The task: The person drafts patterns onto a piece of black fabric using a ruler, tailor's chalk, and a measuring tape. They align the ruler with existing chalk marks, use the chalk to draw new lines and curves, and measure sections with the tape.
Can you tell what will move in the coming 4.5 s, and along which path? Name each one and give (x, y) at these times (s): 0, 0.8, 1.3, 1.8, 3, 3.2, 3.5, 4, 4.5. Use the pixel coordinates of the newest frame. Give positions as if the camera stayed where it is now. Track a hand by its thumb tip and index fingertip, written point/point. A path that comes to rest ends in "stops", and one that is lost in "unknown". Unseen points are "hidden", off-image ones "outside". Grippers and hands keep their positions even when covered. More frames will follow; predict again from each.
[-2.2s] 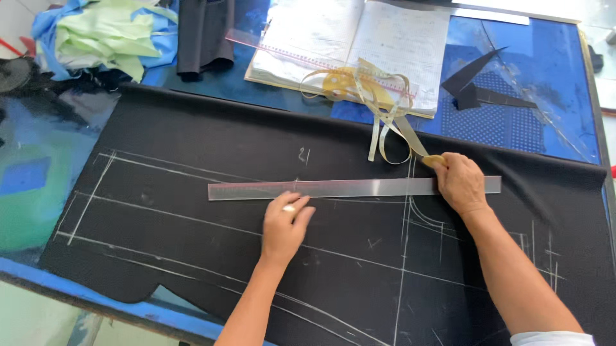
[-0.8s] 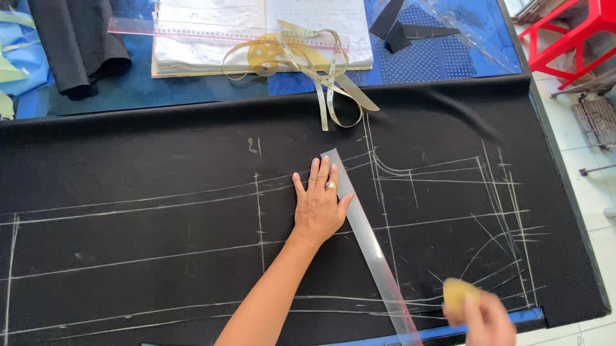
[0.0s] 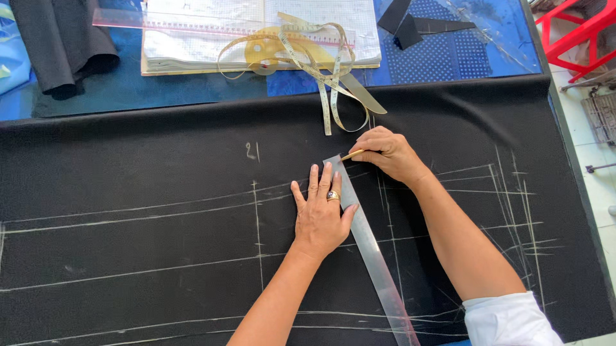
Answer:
clear ruler with pink edge: (375, 259) (368, 265) (337, 245) (217, 257) (209, 234) (206, 230) (186, 230) (162, 225) (126, 221)
yellow tailor's chalk: (352, 155) (487, 324) (453, 315) (387, 124) (366, 143) (357, 147) (339, 155) (316, 164) (289, 173)
left hand: (356, 207)/(338, 174) (348, 212)/(330, 178) (297, 239)/(289, 222) (189, 266)/(191, 271) (185, 245)/(164, 262) (179, 241)/(159, 256) (168, 235)/(147, 246) (144, 229)/(121, 238) (95, 226)/(71, 236)
right hand: (350, 157)/(349, 151) (488, 309)/(487, 295) (440, 305)/(444, 293) (392, 130)/(389, 125) (369, 145)/(364, 141) (360, 148)/(356, 145) (344, 156)/(341, 153) (317, 165)/(315, 162) (293, 176)/(291, 172)

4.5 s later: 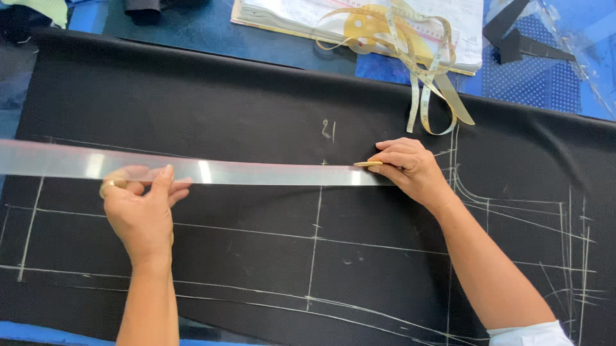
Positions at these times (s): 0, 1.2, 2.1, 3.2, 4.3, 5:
clear ruler with pink edge: (200, 172) outside outside (30, 242) (17, 231) (20, 234)
yellow tailor's chalk: (368, 164) (563, 161) (149, 261) (49, 127) (60, 126) (70, 126)
left hand: (166, 169)/(142, 173) (23, 314)/(40, 303) outside (21, 241)/(27, 221) (18, 217)/(15, 197) (21, 220)/(23, 200)
right hand: (371, 168)/(369, 164) (562, 162)/(548, 158) (149, 266)/(154, 265) (53, 131)/(50, 125) (53, 118)/(69, 109) (63, 121)/(78, 112)

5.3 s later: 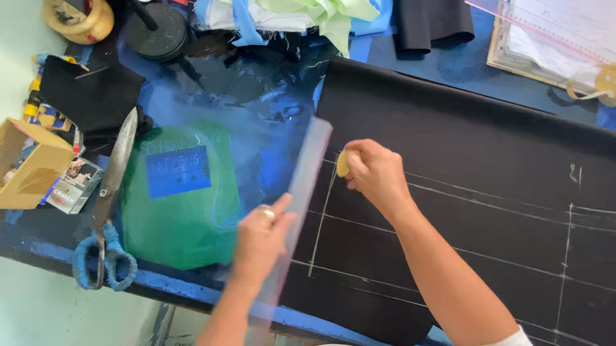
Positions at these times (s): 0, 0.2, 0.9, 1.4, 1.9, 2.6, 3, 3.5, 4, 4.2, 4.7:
clear ruler with pink edge: (291, 226) (280, 221) (283, 222) (313, 144) (351, 160) (352, 162) (331, 157) (337, 162) (473, 223) (484, 200) (481, 197)
yellow tailor's chalk: (343, 163) (336, 144) (324, 210) (459, 169) (383, 142) (327, 138) (424, 193) (516, 284) (598, 235) (612, 203) (600, 197)
left hand: (292, 217)/(288, 195) (281, 212)/(278, 191) (284, 214)/(280, 196) (234, 105)/(228, 112) (297, 137)/(282, 141) (297, 143)/(280, 146) (294, 140)/(276, 141) (296, 146)/(286, 150) (414, 201)/(407, 221) (389, 177)/(359, 160) (389, 174)/(366, 162)
right hand: (351, 155)/(344, 150) (342, 139)/(341, 128) (328, 192)/(319, 197) (463, 171)/(461, 174) (383, 144)/(385, 143) (326, 141)/(330, 139) (425, 201)/(423, 195) (520, 290)/(510, 280) (602, 239)/(592, 241) outside/(610, 205) (609, 203)/(605, 208)

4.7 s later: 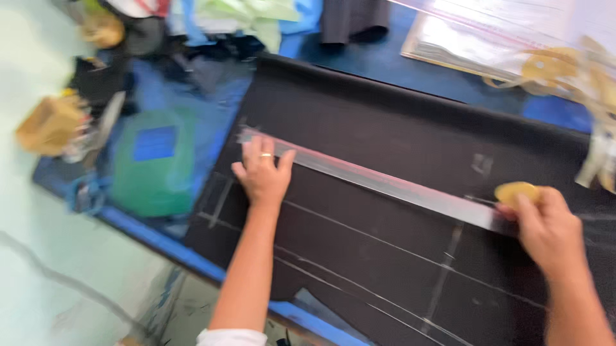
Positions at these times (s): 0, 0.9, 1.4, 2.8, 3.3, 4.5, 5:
clear ruler with pink edge: (375, 181) (384, 179) (386, 179) (378, 177) (393, 152) (400, 149) (400, 149)
yellow tailor's chalk: (516, 194) (396, 166) (312, 141) (483, 181) (500, 131) stops
left hand: (291, 154)/(269, 141) (293, 152)/(269, 141) (294, 151)/(268, 141) (292, 151)/(267, 141) (291, 145)/(281, 131) (279, 177)/(285, 185) (240, 185)/(247, 185)
right hand: (521, 200)/(523, 206) (397, 172)/(399, 170) (313, 144)/(317, 141) (485, 186)/(488, 183) (504, 134)/(516, 133) (570, 281)/(563, 277) (546, 330)/(536, 308)

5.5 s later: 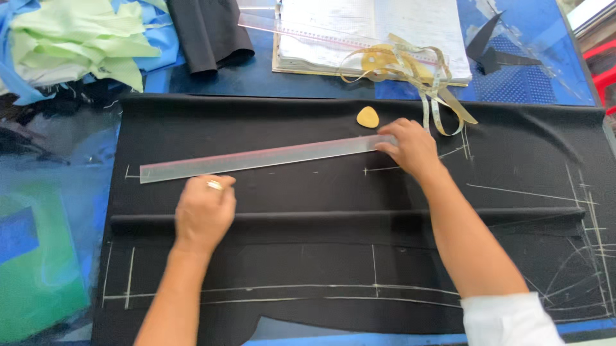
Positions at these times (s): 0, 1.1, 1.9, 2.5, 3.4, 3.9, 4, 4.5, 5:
clear ruler with pink edge: (269, 158) (260, 227) (255, 214) (247, 205) (227, 195) (193, 195) (191, 195) (170, 196) (143, 192)
yellow tailor's chalk: (368, 117) (367, 117) (431, 156) (430, 160) (386, 167) (364, 169) (361, 170) (319, 172) (307, 173)
left hand: (226, 191)/(233, 182) (227, 224)/(212, 230) (235, 210)/(220, 215) (233, 197)/(214, 203) (199, 190)/(178, 196) (165, 191)/(143, 197) (165, 190)/(143, 195) (159, 190)/(141, 196) (121, 185)/(98, 195)
right hand: (378, 147)/(381, 134) (364, 128)/(372, 110) (432, 159)/(427, 155) (433, 163)/(427, 160) (391, 170)/(385, 164) (371, 172)/(365, 169) (368, 172)/(362, 169) (324, 175)/(323, 171) (313, 177)/(311, 171)

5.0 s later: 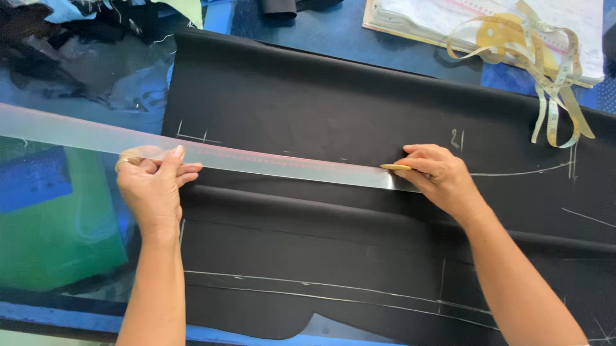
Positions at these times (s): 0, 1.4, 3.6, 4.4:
clear ruler with pink edge: (197, 155) (150, 147) (234, 270) (436, 237)
yellow tailor's chalk: (395, 167) (277, 150) (496, 275) (474, 145)
left hand: (179, 146)/(152, 155) (114, 135)/(93, 139) (287, 142)/(290, 120) (445, 202)/(436, 172)
right hand: (397, 172)/(396, 165) (278, 156)/(279, 149) (493, 281)/(487, 273) (476, 147)/(480, 134)

